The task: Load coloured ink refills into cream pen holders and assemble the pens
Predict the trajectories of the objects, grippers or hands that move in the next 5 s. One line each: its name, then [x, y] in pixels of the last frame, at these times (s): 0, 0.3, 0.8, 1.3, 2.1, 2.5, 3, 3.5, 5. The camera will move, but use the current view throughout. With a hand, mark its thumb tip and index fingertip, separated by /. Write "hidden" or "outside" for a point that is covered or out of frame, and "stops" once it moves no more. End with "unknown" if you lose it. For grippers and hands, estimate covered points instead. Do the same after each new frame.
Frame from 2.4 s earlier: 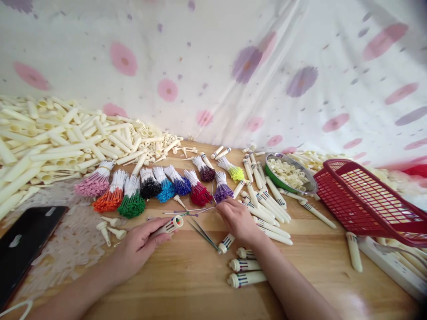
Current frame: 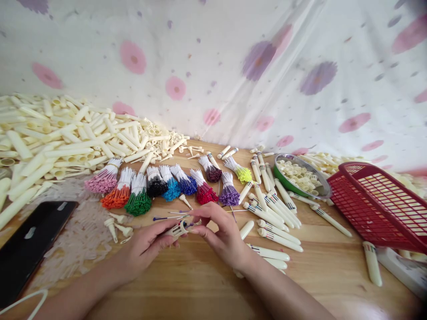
cream pen holder: [177, 229] [173, 232] [171, 232] [173, 234] [174, 233] [174, 234] [178, 235] [184, 242] [184, 247]
teal tweezers: hidden [202, 229] [214, 214] [204, 238] [203, 238] [204, 238] [207, 237] [206, 244] [206, 250]
left hand: [172, 237]/[184, 222] [171, 236]/[178, 223] [169, 234]/[172, 227] [171, 235]/[173, 229] [170, 235]/[175, 229] [170, 235]/[174, 229] [172, 238]/[180, 227] [175, 244]/[190, 231] [173, 246]/[191, 238]
right hand: [193, 226]/[191, 217] [204, 235]/[209, 225] [218, 221]/[214, 217] [208, 238]/[215, 246] [207, 236]/[213, 244] [207, 238]/[213, 243] [211, 237]/[219, 246] [212, 241]/[215, 249] [215, 246]/[222, 260]

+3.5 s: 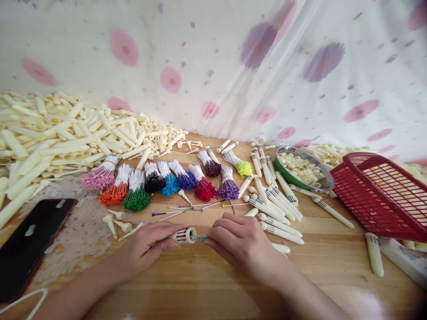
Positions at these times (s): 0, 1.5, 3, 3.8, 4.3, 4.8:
cream pen holder: [181, 236] [182, 242] [180, 243] [181, 241] [172, 220] [172, 216]
teal tweezers: [204, 238] [204, 246] [202, 248] [203, 242] [211, 214] [203, 222]
left hand: [173, 239]/[188, 226] [171, 241]/[189, 233] [173, 244]/[188, 234] [174, 243]/[189, 232] [169, 224]/[178, 213] [168, 221]/[175, 211]
right hand: [209, 235]/[212, 243] [212, 241]/[219, 254] [214, 242]/[214, 249] [211, 237]/[210, 245] [210, 219]/[211, 219] [242, 169]/[241, 169]

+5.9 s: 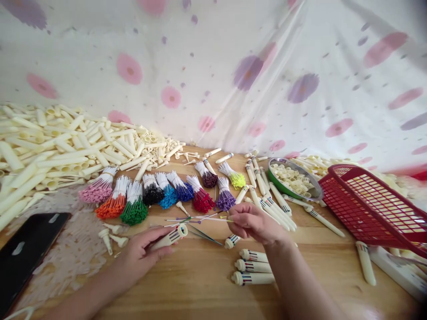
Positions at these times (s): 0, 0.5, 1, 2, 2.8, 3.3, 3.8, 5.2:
cream pen holder: [172, 236] [177, 249] [178, 252] [175, 246] [176, 244] [175, 245] [174, 243] [172, 240]
yellow ink refill: [218, 220] [208, 243] [204, 249] [195, 242] [193, 240] [190, 245] [189, 243] hidden
left hand: [171, 245]/[178, 228] [173, 255]/[185, 240] [176, 258]/[189, 242] [174, 252]/[184, 237] [176, 253]/[184, 237] [176, 253]/[184, 237] [172, 252]/[182, 234] [167, 247]/[179, 228]
right hand: [232, 216]/[244, 228] [218, 238]/[231, 243] [212, 244]/[225, 251] [200, 238]/[200, 241] [195, 241]/[192, 243] [191, 245]/[184, 247] [190, 243]/[183, 244] [207, 237]/[208, 237]

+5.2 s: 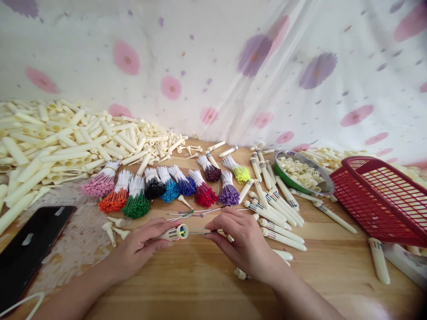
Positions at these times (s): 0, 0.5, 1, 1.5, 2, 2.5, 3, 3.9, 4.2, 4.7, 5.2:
cream pen holder: [173, 234] [174, 236] [172, 239] [176, 248] [177, 248] [177, 247] [176, 246] [174, 240] [174, 243] [173, 244] [165, 227]
teal tweezers: [203, 232] [203, 232] [202, 236] [202, 240] [203, 239] [203, 240] [202, 242] [199, 241] [199, 244] [198, 245] [200, 227]
left hand: [168, 240]/[180, 222] [170, 242]/[181, 224] [169, 247]/[181, 230] [170, 252]/[190, 233] [171, 252]/[185, 235] [170, 251]/[186, 234] [169, 250]/[186, 233] [166, 241]/[182, 230] [168, 244]/[183, 232] [169, 245]/[182, 234] [164, 228]/[162, 221]
right hand: [208, 231]/[210, 232] [207, 232]/[209, 235] [209, 235]/[208, 237] [210, 238]/[207, 242] [211, 237]/[209, 242] [211, 238]/[209, 242] [210, 239]/[208, 247] [213, 248]/[209, 247] [214, 249]/[209, 251] [212, 250]/[208, 252] [204, 230]/[206, 227]

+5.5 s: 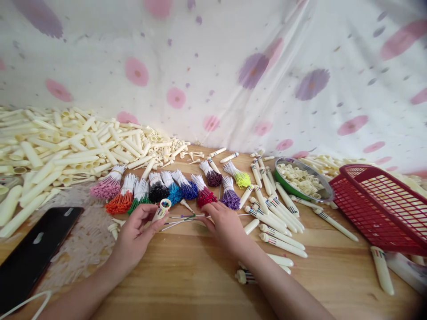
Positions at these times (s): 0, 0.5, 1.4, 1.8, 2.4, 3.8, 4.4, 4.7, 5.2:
cream pen holder: [161, 211] [148, 202] [142, 225] [147, 232] [152, 236] [158, 232] [156, 233] [162, 233] [159, 237]
cream pen cap with stem: [185, 204] [184, 207] [176, 215] [164, 240] [163, 239] [169, 234] [166, 236] [168, 236] [167, 247]
left hand: [165, 216]/[159, 210] [154, 209]/[147, 203] [139, 230]/[139, 222] [141, 235]/[144, 229] [147, 240]/[151, 234] [144, 234]/[153, 234] [141, 235]/[160, 223] [148, 240]/[164, 226] [147, 240]/[162, 229]
right hand: [202, 216]/[203, 215] [191, 208]/[187, 205] [183, 218]/[184, 211] [175, 241]/[175, 232] [168, 232]/[181, 237] [176, 219]/[184, 235] [175, 231]/[183, 237] [177, 226]/[181, 236] [180, 227]/[197, 243]

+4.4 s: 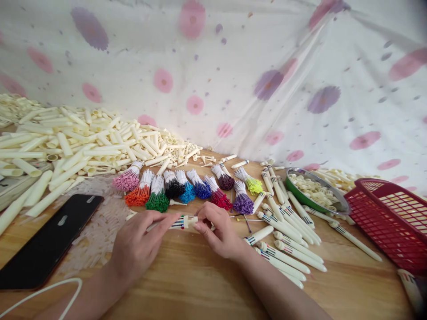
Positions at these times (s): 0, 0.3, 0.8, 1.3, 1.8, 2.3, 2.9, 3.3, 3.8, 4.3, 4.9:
cream pen holder: [176, 223] [182, 224] [178, 229] [178, 233] [178, 233] [177, 232] [177, 233] [179, 232] [182, 231] [184, 214] [186, 215]
cream pen cap with stem: [192, 221] [195, 222] [197, 227] [196, 231] [194, 232] [192, 231] [193, 232] [191, 231] [193, 230] [208, 207] [196, 194]
left hand: [161, 225]/[179, 215] [167, 230]/[184, 218] [165, 231]/[182, 221] [165, 232]/[183, 224] [166, 231]/[183, 224] [164, 230]/[180, 222] [166, 231]/[181, 224] [167, 232]/[182, 225] [170, 233]/[188, 225] [165, 220]/[168, 221] [189, 232]/[182, 243]
right hand: [196, 222]/[202, 231] [198, 217]/[201, 229] [204, 216]/[219, 235] [200, 219]/[217, 237] [195, 226]/[211, 241] [198, 226]/[202, 241] [198, 224]/[206, 242] [195, 221]/[201, 241] [195, 214]/[195, 236] [206, 194]/[208, 212] [217, 185]/[201, 198]

